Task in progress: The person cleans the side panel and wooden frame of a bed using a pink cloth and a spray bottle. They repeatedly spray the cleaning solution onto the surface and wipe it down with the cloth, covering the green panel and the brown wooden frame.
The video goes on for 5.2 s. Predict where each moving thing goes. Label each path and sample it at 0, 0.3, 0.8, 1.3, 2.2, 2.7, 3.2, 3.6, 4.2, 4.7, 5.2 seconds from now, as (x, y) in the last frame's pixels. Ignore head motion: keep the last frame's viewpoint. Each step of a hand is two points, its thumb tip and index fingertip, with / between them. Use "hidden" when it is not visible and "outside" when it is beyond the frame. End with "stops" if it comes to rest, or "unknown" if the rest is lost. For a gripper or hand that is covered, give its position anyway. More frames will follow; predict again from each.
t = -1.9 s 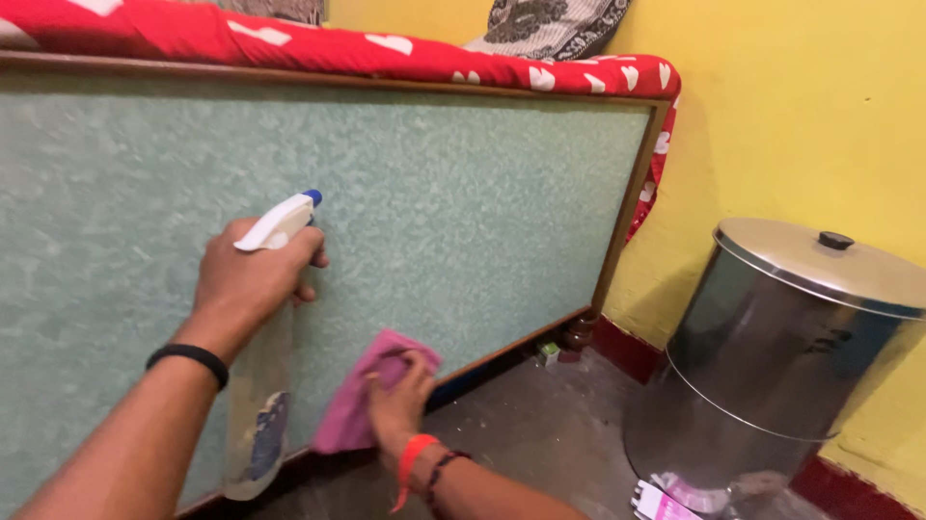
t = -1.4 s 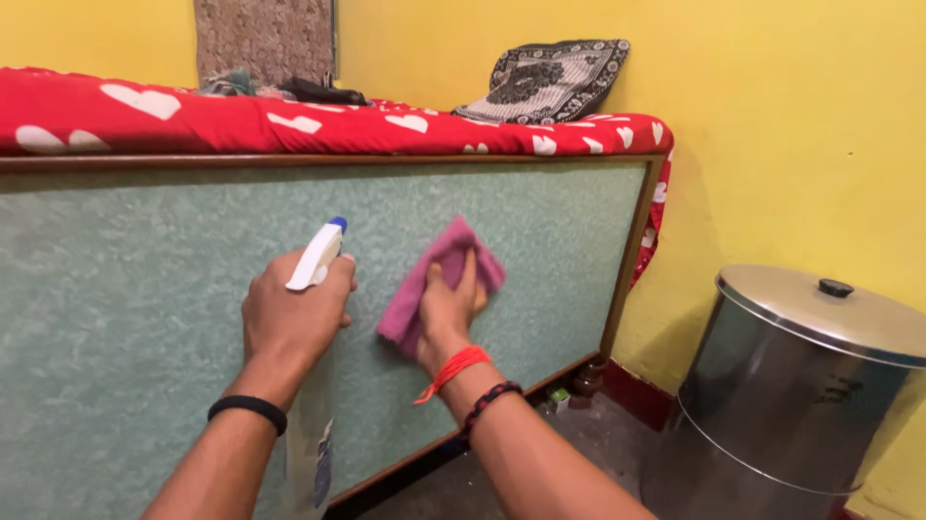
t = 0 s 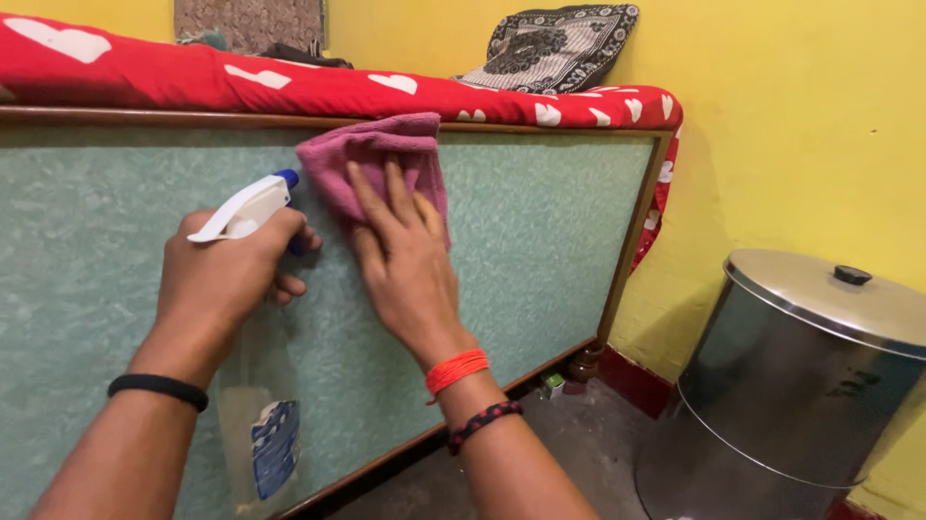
clear spray bottle with white and blue nozzle: (258, 354) (259, 355) (259, 353) (259, 339) (354, 290) (366, 314) (351, 330) (347, 358) (326, 373) (313, 380) (302, 383)
pink cloth: (379, 176) (422, 183) (423, 205) (417, 187) (510, 187) (492, 196) (488, 199) (452, 198) (447, 205) (432, 200) (416, 215)
left hand: (293, 217)/(306, 238) (297, 219)/(309, 243) (292, 222)/(305, 245) (295, 201)/(300, 227) (393, 167)/(379, 157) (394, 193)/(381, 179) (385, 207)/(368, 184) (382, 259)/(380, 247) (357, 234)/(366, 248) (348, 250)/(357, 264) (345, 253)/(353, 267)
right hand: (362, 232)/(361, 168) (387, 222)/(400, 163) (392, 234)/(399, 175) (381, 211)/(410, 144) (479, 184)/(515, 144) (445, 198)/(489, 158) (443, 208)/(477, 162) (422, 231)/(441, 180) (409, 232)/(431, 180) (397, 227)/(417, 178) (385, 258)/(401, 203)

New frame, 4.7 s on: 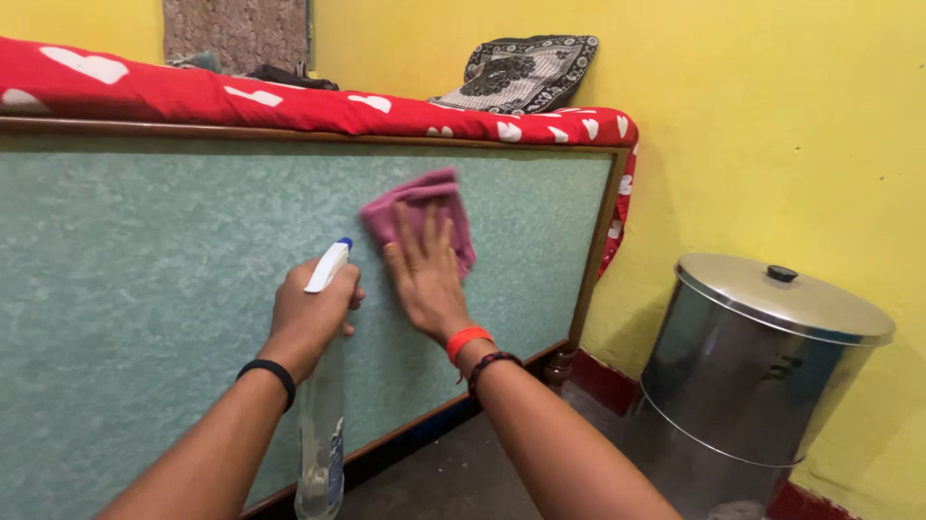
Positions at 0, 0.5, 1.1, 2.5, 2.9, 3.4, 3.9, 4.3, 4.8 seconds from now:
clear spray bottle with white and blue nozzle: (324, 383) (314, 386) (319, 386) (307, 397) (306, 395) (302, 391) outside outside outside
pink cloth: (421, 224) (406, 237) (411, 239) (453, 273) (429, 272) (399, 288) (330, 215) (288, 273) (83, 277)
left hand: (352, 269)/(358, 281) (348, 272)/(354, 284) (350, 275)/(357, 287) (346, 283)/(352, 292) (345, 282)/(351, 292) (339, 261)/(340, 277) (151, 233)/(159, 255) outside outside
right hand: (391, 248)/(407, 205) (381, 275)/(393, 227) (381, 274)/(398, 224) (423, 269)/(453, 232) (406, 286)/(418, 240) (385, 286)/(390, 249) (304, 245)/(297, 192) (260, 294)/(273, 222) outside

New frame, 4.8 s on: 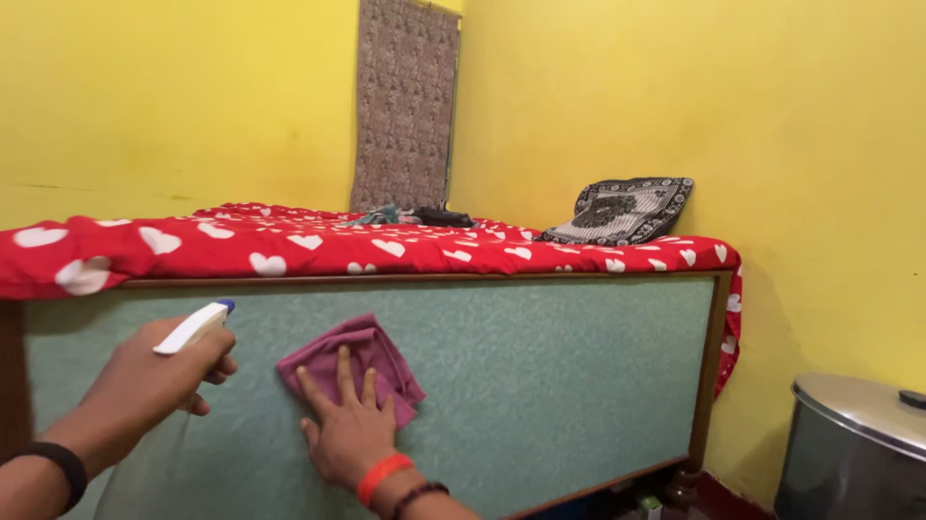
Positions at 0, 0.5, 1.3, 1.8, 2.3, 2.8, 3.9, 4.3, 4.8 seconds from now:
clear spray bottle with white and blue nozzle: (156, 445) (341, 418) (369, 409) (362, 422) (373, 426) (379, 416) (406, 433) (404, 437) (360, 420)
pink cloth: (352, 376) (495, 340) (542, 345) (514, 317) (471, 331) (481, 333) (529, 340) (518, 331) (518, 336)
left hand: (232, 328)/(232, 345) (391, 323)/(387, 338) (403, 326)/(408, 343) (399, 330)/(405, 342) (407, 328)/(410, 343) (407, 327)/(413, 337) (453, 348)/(438, 354) (456, 375)/(443, 375) (408, 382)/(418, 351)
right hand: (311, 422)/(306, 364) (484, 350)/(498, 311) (508, 336)/(541, 317) (485, 327)/(511, 296) (455, 372)/(456, 330) (462, 367)/(473, 328) (507, 347)/(534, 313) (489, 347)/(516, 311) (490, 351)/(515, 314)

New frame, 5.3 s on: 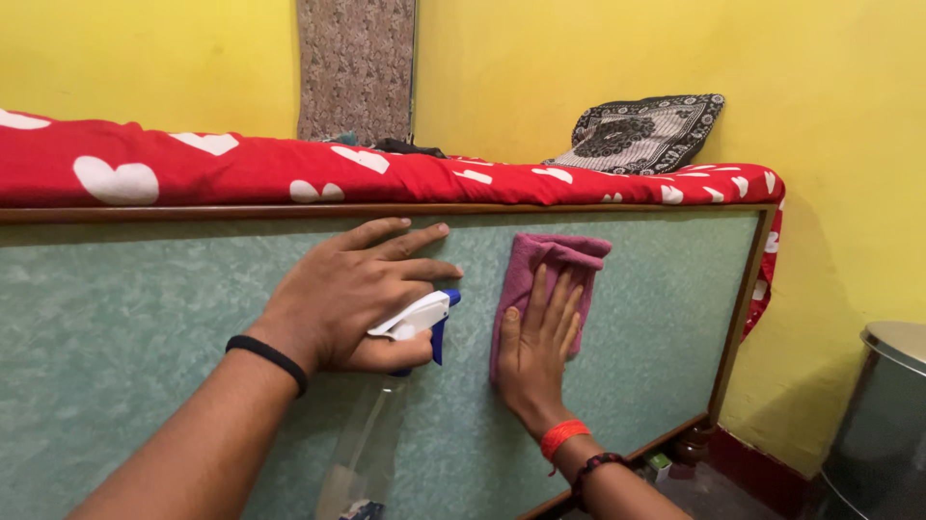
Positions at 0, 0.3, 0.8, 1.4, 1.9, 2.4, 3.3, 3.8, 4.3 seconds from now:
clear spray bottle with white and blue nozzle: (376, 426) (383, 424) (382, 427) (397, 435) (405, 462) (413, 489) outside outside outside
pink cloth: (547, 296) (505, 293) (539, 406) (543, 442) (534, 459) (517, 486) (480, 515) outside outside
left hand: (432, 349)/(447, 277) (439, 350)/(444, 279) (437, 359)/(443, 281) (436, 352)/(433, 296) unknown
right hand: (507, 309)/(543, 264) (473, 350)/(487, 295) (509, 417)/(543, 378) (515, 462)/(541, 418) (514, 498)/(530, 435) outside/(510, 462) outside/(466, 506) outside/(460, 519) outside

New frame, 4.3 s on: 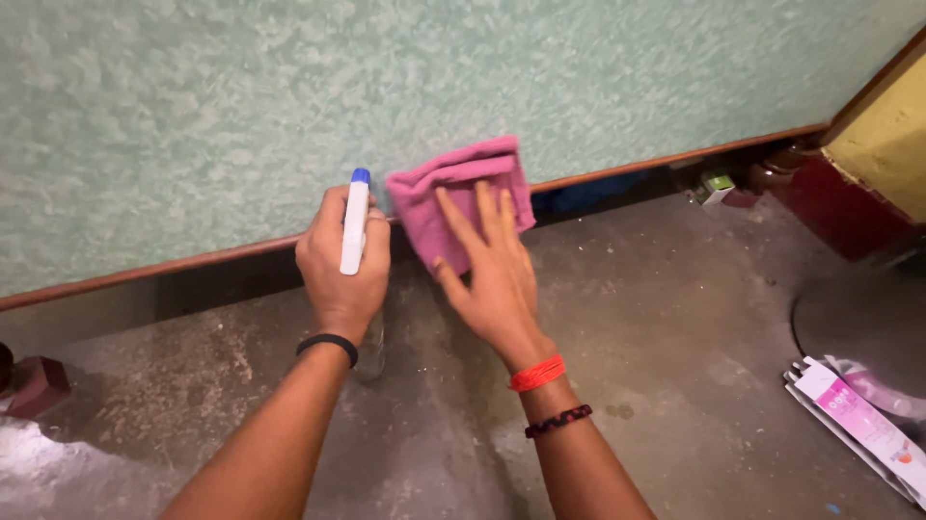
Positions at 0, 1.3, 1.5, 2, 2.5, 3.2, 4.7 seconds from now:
pink cloth: (463, 202) (495, 199) (452, 205) (454, 202) (489, 193) (451, 204) (500, 190)
right hand: (435, 263)/(444, 190) (453, 241)/(488, 170) (426, 263)/(437, 191) (421, 262)/(439, 188) (440, 250)/(471, 176) (415, 270)/(434, 191) (458, 248)/(484, 172)

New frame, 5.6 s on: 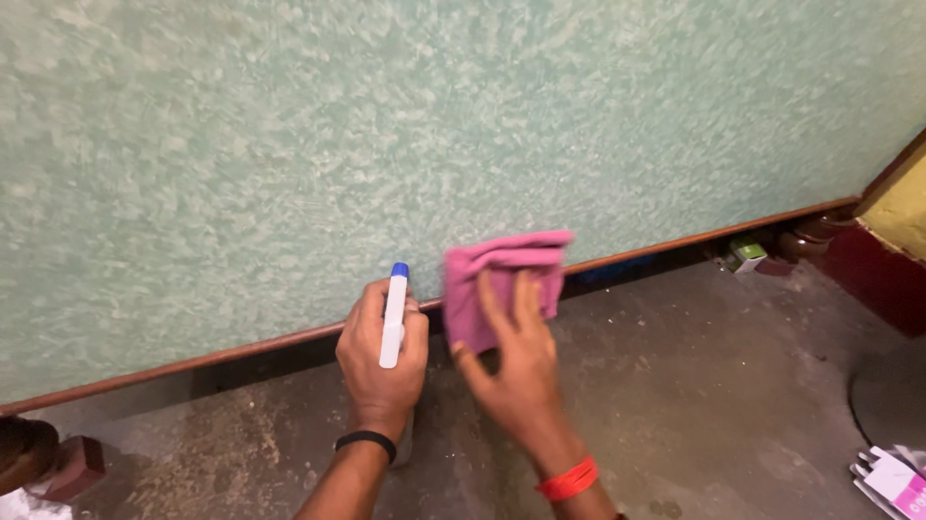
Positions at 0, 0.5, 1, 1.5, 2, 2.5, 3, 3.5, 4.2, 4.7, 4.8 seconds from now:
pink cloth: (505, 286) (536, 280) (511, 286) (476, 299) (480, 298) (526, 286) (531, 284) (503, 289) (529, 285) (482, 300) (510, 286)
right hand: (454, 350)/(483, 273) (492, 327)/(527, 261) (479, 340)/(493, 275) (444, 362)/(453, 292) (445, 360)/(460, 289) (477, 335)/(501, 272) (487, 336)/(507, 272) (476, 349)/(485, 283) (493, 340)/(504, 279) (459, 362)/(459, 297) (483, 346)/(489, 282)

